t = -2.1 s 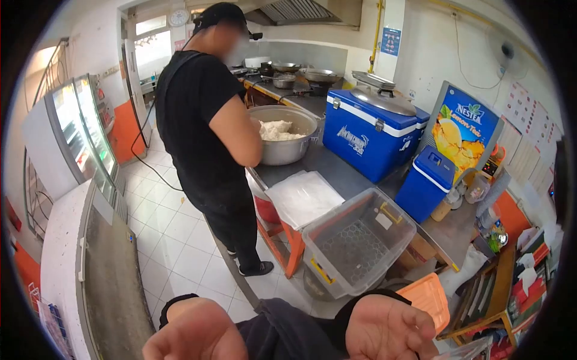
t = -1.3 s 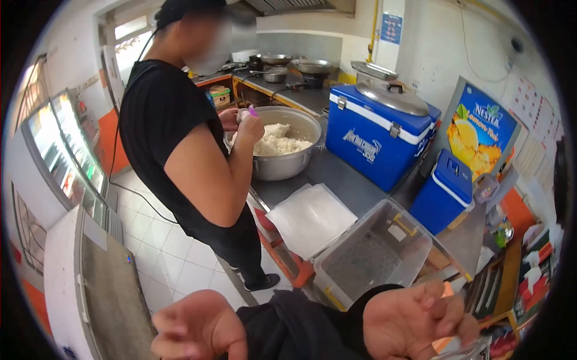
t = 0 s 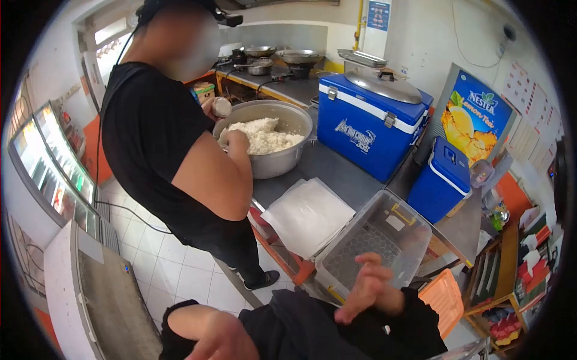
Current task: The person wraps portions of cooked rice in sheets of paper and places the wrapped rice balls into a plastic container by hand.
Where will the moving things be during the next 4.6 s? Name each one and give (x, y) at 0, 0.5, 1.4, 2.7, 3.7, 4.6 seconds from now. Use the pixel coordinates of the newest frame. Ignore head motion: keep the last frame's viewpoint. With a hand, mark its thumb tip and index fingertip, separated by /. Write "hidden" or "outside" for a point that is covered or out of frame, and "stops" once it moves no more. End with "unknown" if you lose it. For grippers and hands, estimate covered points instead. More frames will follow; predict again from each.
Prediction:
left hand: outside (244, 343)/(295, 328) (261, 313)/(266, 307) outside/(199, 353) (249, 268)/(269, 269) (280, 223)/(281, 221)
right hand: (356, 331)/(375, 312) (391, 332)/(357, 325) (339, 301)/(323, 298) (350, 299)/(341, 295) (303, 247)/(305, 240) (321, 242)/(321, 237)

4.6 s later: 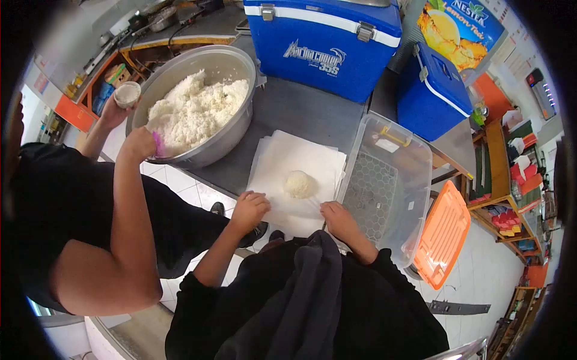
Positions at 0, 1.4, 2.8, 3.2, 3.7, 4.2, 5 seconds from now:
left hand: (267, 211)/(267, 207) (295, 205)/(296, 185) (315, 85)/(315, 62) (309, 83)/(307, 61) (281, 166)/(281, 150) (273, 209)/(273, 200) (297, 206)/(299, 186)
right hand: (325, 216)/(322, 209) (327, 203)/(336, 204) (350, 90)/(358, 70) (339, 86)/(347, 64) (316, 212)/(313, 196) (323, 199)/(324, 196) (326, 196)/(335, 195)

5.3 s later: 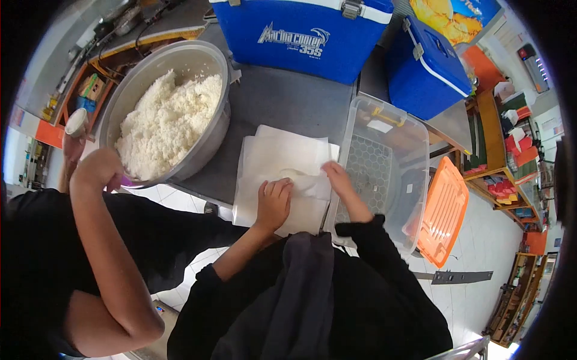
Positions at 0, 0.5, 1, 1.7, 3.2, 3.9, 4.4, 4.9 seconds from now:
white wrapping paper sheet: (290, 176) (295, 177) (294, 185) (289, 183) (366, 192) (337, 218) stops
ball of cooked rice: (288, 179) (289, 181) (290, 185) (289, 182) (364, 193) hidden hidden hidden
left hand: (290, 196)/(290, 182) (285, 172)/(285, 159) (288, 198)/(290, 181) (268, 189)/(270, 183) (337, 241)/(350, 227) (269, 232)/(272, 215) (355, 190)/(367, 165) (494, 161)/(490, 142)
right hand: (321, 170)/(322, 168) (322, 185)/(319, 174) (313, 197)/(309, 182) (308, 191)/(308, 182) (374, 188)/(367, 186) (375, 162)/(375, 159) unknown

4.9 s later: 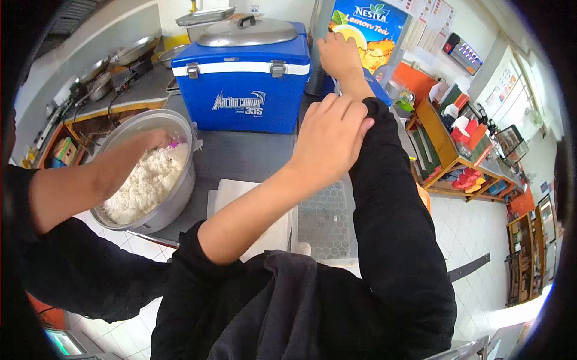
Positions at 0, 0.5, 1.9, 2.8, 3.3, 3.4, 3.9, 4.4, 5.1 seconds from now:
white wrapping paper sheet: (252, 211) (252, 211) (252, 211) (252, 211) (252, 211) (252, 211) (250, 218) (250, 219) (250, 223)
left hand: (367, 123)/(356, 113) (380, 180)/(365, 171) (245, 150)/(240, 152) (233, 167)/(236, 167) (331, 251)/(332, 250) (329, 268)/(328, 268) (232, 259)/(234, 249) (232, 253)/(235, 247) (221, 238)/(216, 242)
right hand: (325, 50)/(324, 45) (332, 54)/(333, 53) (199, 245)/(206, 234) (245, 286)/(241, 286) (460, 87)/(460, 79) (437, 90)/(434, 83) (275, 260)/(270, 253) (274, 250)/(271, 244) (268, 222)/(272, 220)

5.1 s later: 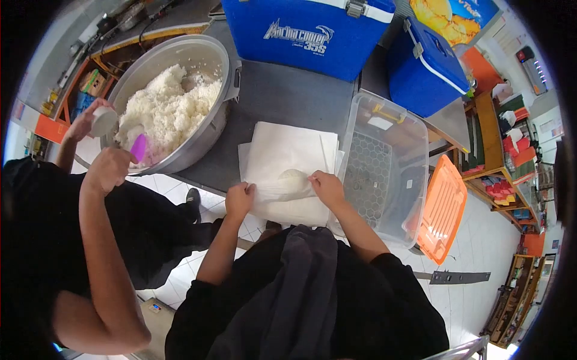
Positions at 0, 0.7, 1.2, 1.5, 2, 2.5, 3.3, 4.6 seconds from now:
white wrapping paper sheet: (288, 175) (290, 170) (289, 165) (291, 163) (296, 171) (288, 190) (285, 193) (303, 182)
ball of cooked rice: (292, 181) (290, 179) (285, 176) (286, 171) (292, 177) (293, 191) (292, 195) (305, 183)
left hand: (252, 187)/(246, 190) (294, 199)/(295, 185) (291, 182)/(287, 171) (291, 181)/(285, 159) (293, 183)/(286, 134) (298, 183)/(293, 181) (304, 204)/(304, 189) (289, 187)/(289, 183)
right hand: (310, 179)/(314, 177) (306, 159)/(310, 143) (306, 151)/(308, 140) (304, 149)/(305, 145) (310, 176)/(306, 166) (296, 203)/(291, 188) (318, 181)/(315, 177) (313, 192)/(310, 186)

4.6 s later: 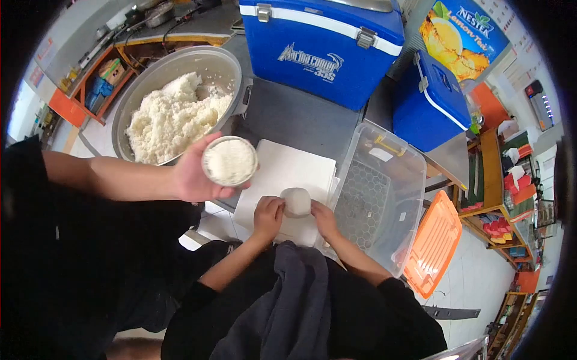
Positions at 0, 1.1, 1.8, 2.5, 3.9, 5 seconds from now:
white wrapping paper sheet: (296, 202) (331, 227) (332, 221) (332, 221) (332, 221) hidden
white wrapping paper sheet: (290, 178) (290, 178) (284, 188) (281, 190) (268, 188) (268, 193)
left hand: (282, 205)/(282, 201) (270, 237)/(276, 229) (264, 223)/(265, 219) (261, 214)/(260, 211) (240, 223)/(244, 214) (239, 208)/(240, 206)
right hand: (304, 214)/(303, 207) (326, 218)/(328, 214) (290, 235)/(291, 228) (294, 221)/(299, 222) (293, 235)/(295, 225) (307, 209)/(307, 205)

